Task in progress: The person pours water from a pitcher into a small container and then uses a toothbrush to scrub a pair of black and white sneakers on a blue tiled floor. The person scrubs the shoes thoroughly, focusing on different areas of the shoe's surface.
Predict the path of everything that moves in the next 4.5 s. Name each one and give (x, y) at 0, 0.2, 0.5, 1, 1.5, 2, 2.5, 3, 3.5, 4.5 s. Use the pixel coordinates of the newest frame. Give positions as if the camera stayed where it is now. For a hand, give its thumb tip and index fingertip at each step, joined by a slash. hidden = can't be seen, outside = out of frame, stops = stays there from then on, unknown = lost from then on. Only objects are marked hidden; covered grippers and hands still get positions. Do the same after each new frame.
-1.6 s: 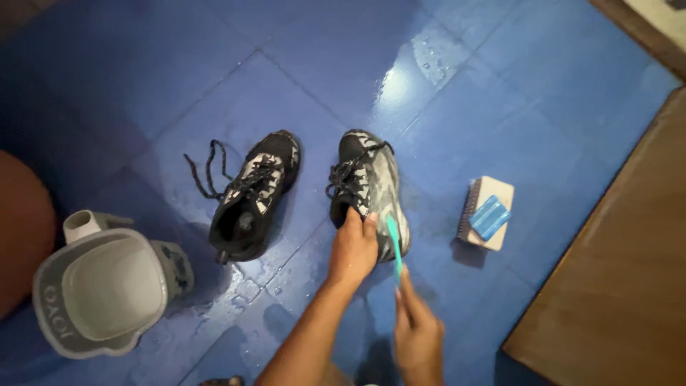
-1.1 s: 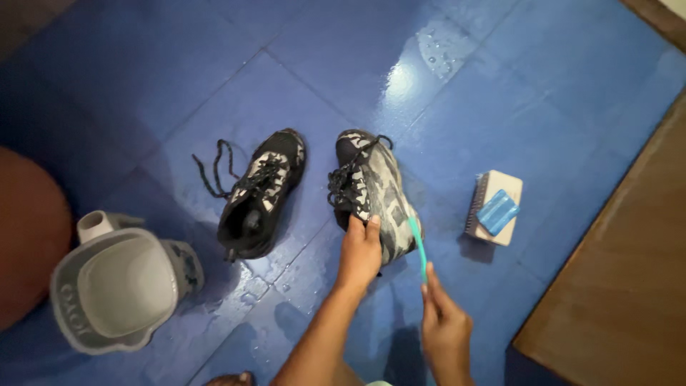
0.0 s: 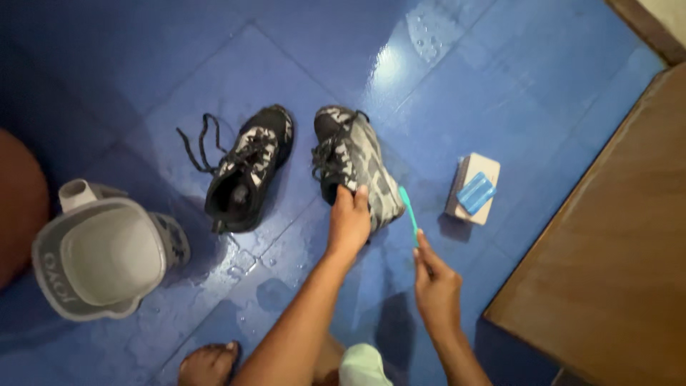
teal toothbrush: (414, 223) (415, 224) (393, 221) (399, 220) (404, 202) (386, 201) (380, 189) (382, 160) (389, 140) (385, 160)
right hand: (416, 255)/(421, 232) (419, 254)/(423, 231) (402, 261)/(402, 234) (409, 256)/(411, 232) (411, 233)/(412, 208) (398, 236)/(395, 210) (393, 221)/(389, 195) (394, 190)/(390, 166) (402, 166)/(395, 140) (397, 182)/(392, 157)

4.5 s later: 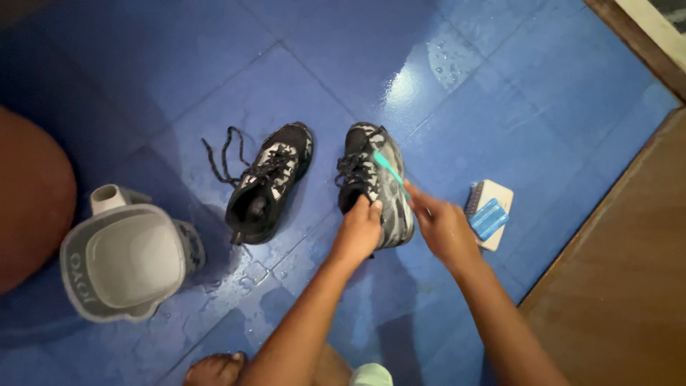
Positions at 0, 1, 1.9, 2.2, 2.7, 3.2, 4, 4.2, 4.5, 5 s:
black and white sneaker: (375, 184) (389, 184) (388, 196) stops
teal toothbrush: (402, 182) (496, 261) (521, 224) (530, 233) (511, 242) (528, 238) (522, 212) (522, 212) (515, 205) (541, 209)
blue soap bar: (488, 219) (488, 219) (488, 219) (488, 219) (491, 208) (499, 200) (502, 194) (501, 194) (499, 193) (499, 202)
left hand: (379, 199)/(373, 195) (379, 172)/(396, 174) (371, 181)/(378, 193) (370, 181)/(376, 195) (369, 182)/(373, 197) (368, 182)/(375, 196) stops
right hand: (413, 205)/(409, 181) (492, 279)/(503, 258) (522, 226)/(524, 220) (472, 223)/(520, 228) (472, 223)/(502, 239) (491, 218)/(529, 222) (489, 202)/(512, 210) (488, 204)/(511, 209) (488, 199)/(507, 204) (521, 203)/(531, 207)

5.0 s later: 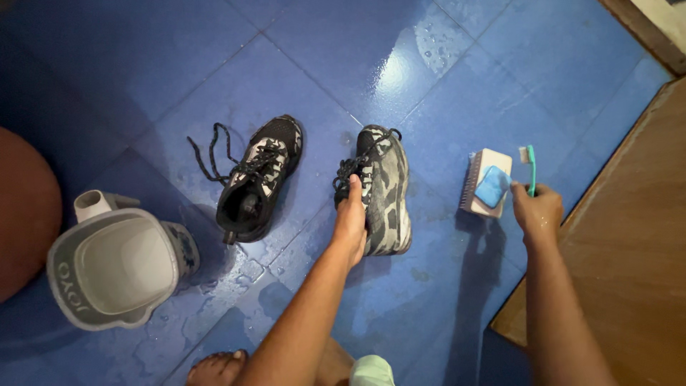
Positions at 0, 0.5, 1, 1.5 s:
teal toothbrush: (533, 191) (522, 213) (507, 224) (496, 241)
right hand: (512, 187)/(523, 190) (470, 196)/(512, 203) (471, 198)/(497, 217) (496, 207)/(482, 228)

